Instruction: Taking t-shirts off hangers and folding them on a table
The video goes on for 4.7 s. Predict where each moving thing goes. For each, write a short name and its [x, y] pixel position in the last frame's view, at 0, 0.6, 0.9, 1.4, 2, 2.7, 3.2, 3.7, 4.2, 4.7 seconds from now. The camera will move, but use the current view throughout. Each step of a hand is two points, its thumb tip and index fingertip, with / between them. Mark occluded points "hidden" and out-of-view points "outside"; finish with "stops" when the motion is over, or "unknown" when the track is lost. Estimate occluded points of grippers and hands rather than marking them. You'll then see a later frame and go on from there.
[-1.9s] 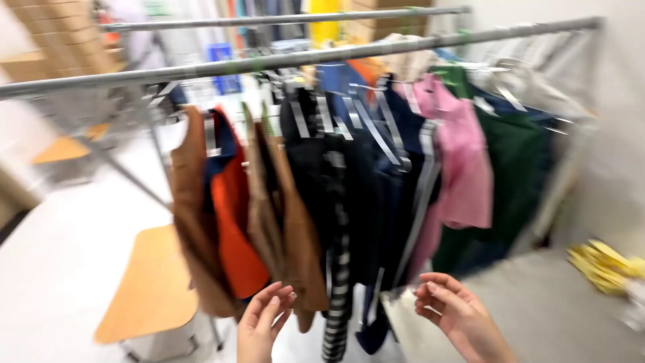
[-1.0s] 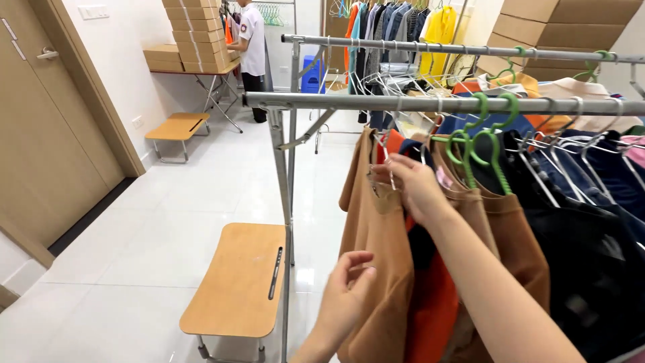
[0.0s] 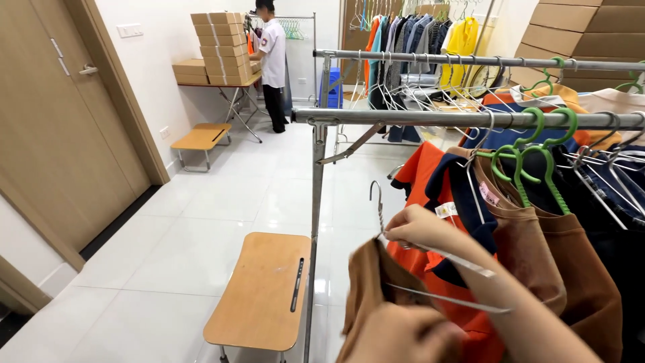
brown t-shirt: [375, 302] [375, 318] [383, 362] outside outside hidden hidden hidden outside outside
silver wire hanger: [418, 267] [398, 205] [386, 198] [386, 198] hidden hidden hidden hidden hidden hidden
left hand: [459, 329]/[462, 337] [388, 304]/[393, 300] [406, 334]/[406, 334] outside outside outside outside outside outside outside
right hand: [388, 236]/[385, 243] [388, 164]/[388, 161] [452, 208]/[446, 195] outside unknown

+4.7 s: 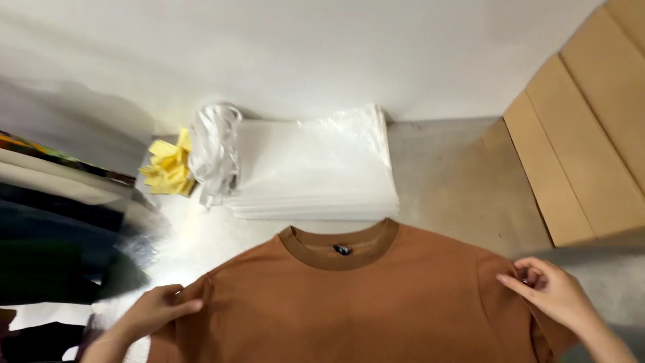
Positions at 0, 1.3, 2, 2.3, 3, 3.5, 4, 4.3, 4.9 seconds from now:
brown t-shirt: [353, 313] outside outside outside outside outside [373, 357] outside outside
left hand: [203, 304]/[181, 310] outside outside outside outside outside/[286, 346] [258, 289]/[252, 259] [271, 304]/[252, 275] [322, 337]/[313, 311]
right hand: [502, 281]/[515, 281] [608, 309]/[618, 324] outside [594, 316]/[595, 326] [580, 350]/[611, 334] outside/[332, 339] outside/[281, 327] [480, 361]/outside [595, 348]/outside

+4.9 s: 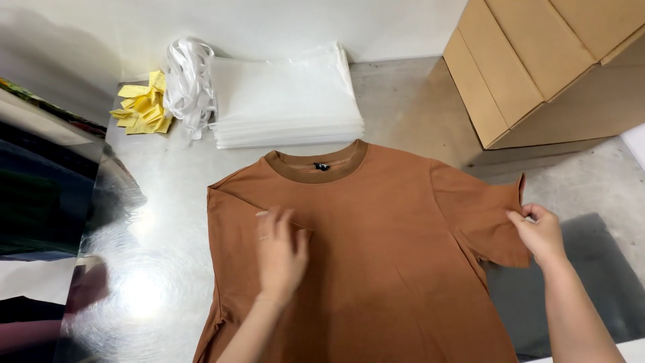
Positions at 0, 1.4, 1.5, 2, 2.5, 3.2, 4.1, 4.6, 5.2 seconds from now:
brown t-shirt: [353, 267] [336, 264] [334, 259] [331, 259] [333, 259] [334, 258] [342, 302] [346, 322] [352, 341]
left hand: [303, 233]/[294, 214] [354, 230]/[342, 219] [380, 240]/[372, 221] [419, 289]/[394, 226] [271, 228]/[259, 215] [207, 209]/[210, 210] [198, 276]/[217, 272] [226, 294]/[222, 271] [228, 325]/[221, 319]
right hand: [510, 216]/[519, 224] [433, 271]/[424, 267] [425, 231]/[414, 221] [405, 183]/[409, 157] [444, 197]/[451, 183] [429, 173]/[429, 162] [453, 234]/[442, 235] [439, 249]/[432, 230] [444, 281]/[454, 277]

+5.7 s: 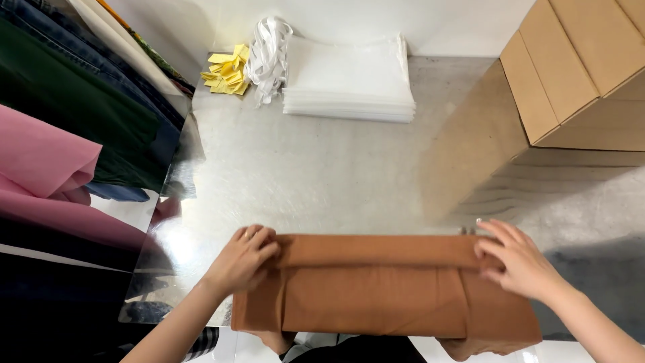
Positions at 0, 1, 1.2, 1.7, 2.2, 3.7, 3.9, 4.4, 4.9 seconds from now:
brown t-shirt: [381, 284] [381, 296] [384, 287] [379, 296] [375, 273] [372, 359] [420, 315] [439, 263] [421, 221]
left hand: [268, 265]/[271, 255] [276, 283]/[267, 263] [267, 253]/[266, 246] [278, 288]/[276, 252] [272, 284]/[264, 269] outside [403, 306]/[405, 317] [437, 301]/[413, 272] [424, 260]/[392, 239]
right hand: [485, 273]/[486, 261] [477, 270]/[463, 252] [483, 247]/[468, 233] [478, 273]/[460, 235] [464, 269]/[463, 252] [370, 315]/[346, 306] [390, 292]/[367, 295] [449, 272]/[433, 283] [417, 211]/[428, 215]

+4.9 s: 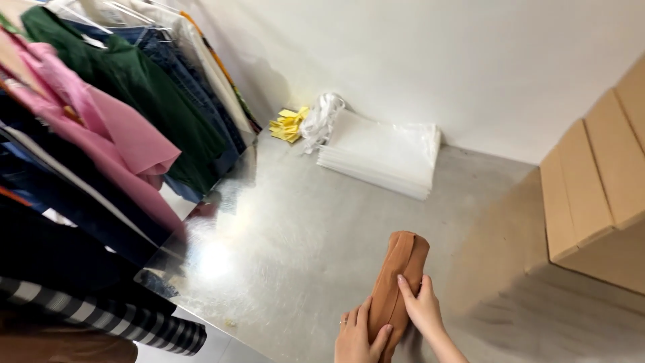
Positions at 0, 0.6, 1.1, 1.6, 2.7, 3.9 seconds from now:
brown t-shirt: [398, 287] hidden hidden [326, 232] [410, 268] [536, 178]
left hand: [389, 326]/[368, 296] [187, 156]/[183, 132] [95, 99]/[111, 78] [164, 60]/[187, 52] [412, 296]/[397, 274] [536, 199]/[516, 190]
right hand: [399, 277]/[412, 288] [228, 130]/[224, 131] [164, 87]/[162, 98] [285, 66]/[275, 72] [415, 293]/[430, 296] [522, 234]/[541, 219]

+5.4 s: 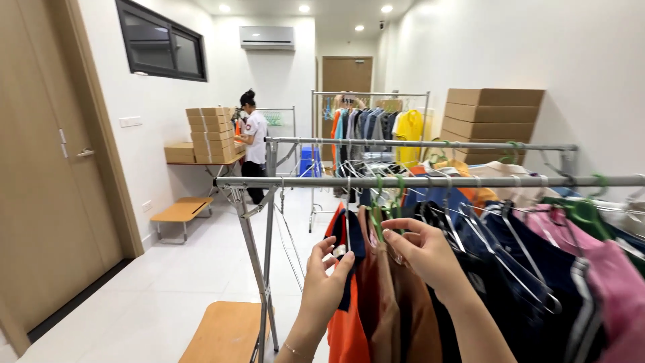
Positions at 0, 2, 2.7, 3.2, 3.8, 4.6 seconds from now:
orange polo shirt with navy collar: [345, 302] [270, 340] outside outside outside hidden
silver wire hanger: [348, 224] [318, 250] [296, 261] [296, 261] [296, 261] hidden
left hand: [349, 253]/[336, 239] [283, 335]/[276, 351] outside outside outside unknown
right hand: [386, 233]/[379, 230] [293, 211]/[297, 209] outside outside outside unknown

